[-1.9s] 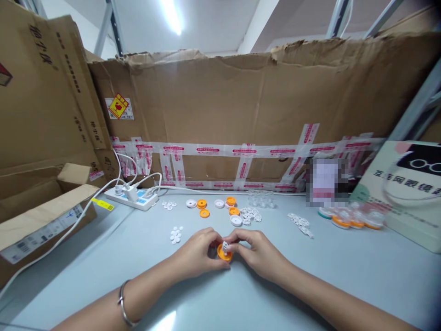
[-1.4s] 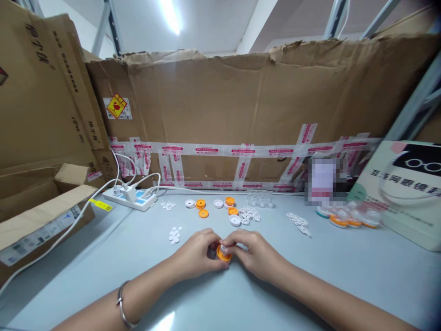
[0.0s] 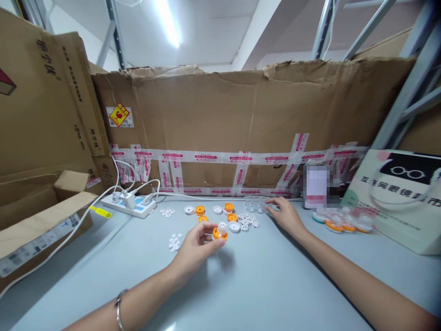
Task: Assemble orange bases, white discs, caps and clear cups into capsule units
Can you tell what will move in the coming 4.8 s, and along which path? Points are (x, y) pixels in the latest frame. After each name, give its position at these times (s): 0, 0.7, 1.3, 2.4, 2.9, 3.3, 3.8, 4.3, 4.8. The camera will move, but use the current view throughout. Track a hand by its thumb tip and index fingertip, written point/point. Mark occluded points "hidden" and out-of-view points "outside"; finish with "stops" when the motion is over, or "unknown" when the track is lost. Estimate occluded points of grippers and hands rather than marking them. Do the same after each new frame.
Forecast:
orange base with white cap: (220, 235) (219, 234) (222, 237) (228, 251) (230, 253) (229, 253) (223, 246) stops
white perforated insert: (223, 227) (227, 229) (229, 232) (232, 239) stops
clear plastic cup: (268, 206) (230, 226) (231, 230) (232, 237) (236, 239) (234, 239) stops
left hand: (227, 238)/(219, 230) (227, 241)/(225, 227) (228, 243)/(228, 231) (227, 242)/(235, 248) (230, 245)/(237, 253) (232, 247)/(236, 256) (232, 251)/(231, 244) stops
right hand: (265, 207)/(265, 205) (237, 228)/(231, 213) (236, 234)/(223, 226) (236, 238)/(226, 228) (238, 227)/(237, 243) (232, 240)/(232, 243) (231, 242)/(241, 251) (231, 242)/(238, 247) (232, 247)/(236, 246)

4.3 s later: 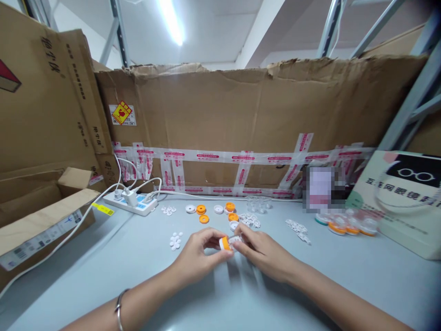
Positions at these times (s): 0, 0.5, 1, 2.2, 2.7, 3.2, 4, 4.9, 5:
orange base with white cap: (225, 244) (224, 243) (225, 243) (232, 245) (300, 200) (306, 215) (313, 219) stops
clear plastic cup: (236, 242) (235, 242) (234, 242) (241, 243) (306, 196) (310, 208) (316, 213) stops
white disc with stem: hidden hidden hidden hidden hidden hidden (170, 211) (216, 254) (227, 264)
left hand: (232, 252)/(231, 245) (231, 252)/(231, 244) (230, 251)/(230, 242) (234, 255)/(235, 233) (228, 252)/(230, 228) (226, 251)/(231, 232) (168, 212)/(170, 212) (223, 258)/(228, 261) (212, 233)/(217, 235)
right hand: (232, 241)/(239, 247) (233, 247)/(237, 246) (234, 238)/(244, 253) (235, 230)/(238, 250) (300, 197)/(301, 196) (305, 209)/(309, 205) (267, 210)/(282, 222) (255, 220)/(273, 230) (255, 220)/(272, 231)

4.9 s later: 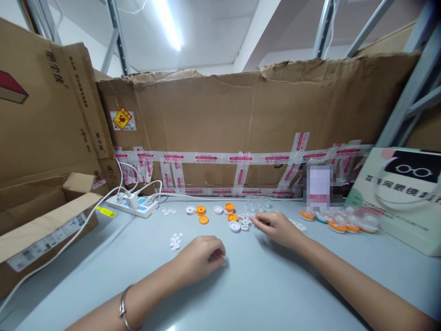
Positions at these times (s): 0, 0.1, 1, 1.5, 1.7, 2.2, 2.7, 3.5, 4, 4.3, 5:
orange round base: (204, 220) (205, 218) (226, 261) (226, 259) (225, 254) (223, 253) (223, 253) (222, 252) stops
white disc with stem: (213, 253) (224, 263) hidden hidden (226, 254) (224, 252) (224, 252) (222, 252) hidden hidden hidden
left hand: (219, 256)/(224, 259) (209, 233)/(214, 234) (217, 256)/(224, 266) (220, 260)/(224, 267) (213, 249)/(219, 255) (147, 238)/(153, 236) (152, 238)/(154, 239) (216, 246)/(221, 250) (219, 248)/(226, 254) stops
right hand: (251, 219)/(268, 229) (250, 219)/(267, 229) (245, 225)/(262, 235) (228, 268)/(225, 258) (226, 263)/(226, 256) (226, 266)/(221, 248) (226, 261)/(221, 252) (222, 259)/(218, 250) (222, 258)/(219, 252) (222, 257)/(216, 253) (224, 255)/(221, 249)

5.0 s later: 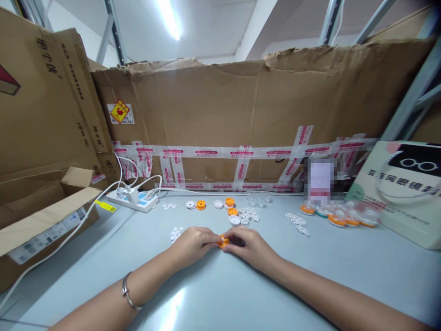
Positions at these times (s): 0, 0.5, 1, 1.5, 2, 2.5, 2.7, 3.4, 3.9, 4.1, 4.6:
left hand: (219, 243)/(227, 245) (218, 244)/(226, 247) (216, 246)/(224, 250) (186, 222)/(189, 225) (181, 227)/(184, 229) (212, 238)/(219, 242) (216, 238)/(220, 243) (208, 228)/(214, 233) (173, 236)/(180, 239) (175, 241)/(178, 241) (180, 242)/(183, 240)
right hand: (225, 248)/(222, 242) (224, 248)/(222, 247) (223, 248)/(220, 249) (224, 247)/(221, 243) (224, 247)/(220, 242) (223, 246)/(219, 237) (223, 247)/(219, 236) (224, 248)/(220, 235) (222, 257)/(219, 234) stops

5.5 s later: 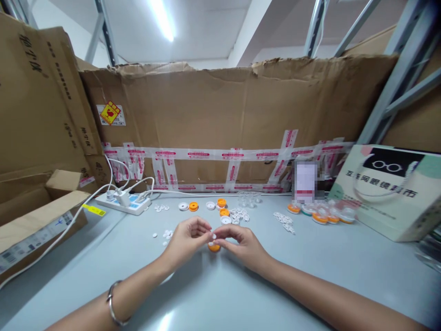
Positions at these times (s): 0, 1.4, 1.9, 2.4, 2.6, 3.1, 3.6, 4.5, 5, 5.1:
orange round base: (214, 246) (213, 246) (214, 243) (217, 240) (220, 240) (225, 229) (222, 233) (221, 234) (220, 229) (219, 229)
white round cap: (211, 205) (211, 205) (211, 205) (211, 205) (211, 205) (213, 205) (211, 218) (213, 231) (208, 225) (209, 226)
tiny white gear: hidden hidden (215, 243) (218, 242) (220, 241) (225, 229) (224, 233) (221, 230) stops
small white disc: (212, 245) (211, 245) (211, 243) (214, 238) (218, 237) (223, 226) (222, 230) (221, 230) (220, 226) (220, 226)
small white disc: (214, 236) (215, 246) (217, 244) (220, 242) (222, 243) (226, 233) (225, 235) (221, 236) (218, 233) (218, 233)
left hand: (218, 234)/(212, 231) (218, 255)/(216, 244) (218, 252)/(217, 240) (215, 245)/(222, 226) (216, 248)/(219, 222) (213, 208)/(216, 203) (211, 220)/(216, 210) (215, 237)/(217, 225) (211, 232)/(213, 218) (211, 232)/(214, 219)
right hand: (216, 242)/(213, 238) (221, 248)/(215, 250) (215, 253)/(214, 237) (221, 234)/(220, 228) (221, 236)/(220, 226) (225, 232)/(222, 221) (222, 238)/(218, 224) (217, 239)/(223, 229) (219, 234)/(218, 222) (219, 235)/(219, 223)

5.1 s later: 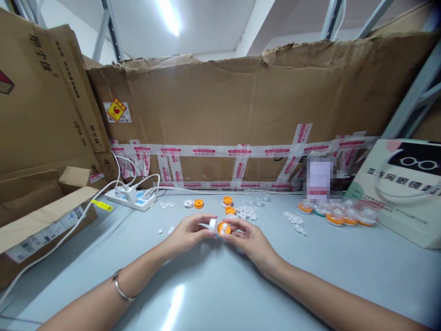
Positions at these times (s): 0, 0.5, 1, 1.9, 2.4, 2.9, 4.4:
orange round base: (224, 229) (225, 231) (224, 235) (221, 237) (221, 236) (220, 238) (215, 245)
white round cap: (213, 225) (216, 227) (219, 234) (216, 236) (215, 236) (214, 238) (214, 239)
left hand: (215, 232)/(218, 218) (216, 235)/(218, 221) (220, 240)/(222, 229) (219, 244)/(221, 234) (218, 241)/(220, 231) (219, 247)/(220, 237) (219, 248)/(218, 221)
right hand: (223, 235)/(223, 222) (221, 240)/(228, 230) (218, 242)/(225, 234) (214, 244)/(220, 239) (215, 244)/(219, 231) (215, 247)/(217, 236) (244, 223)/(241, 222)

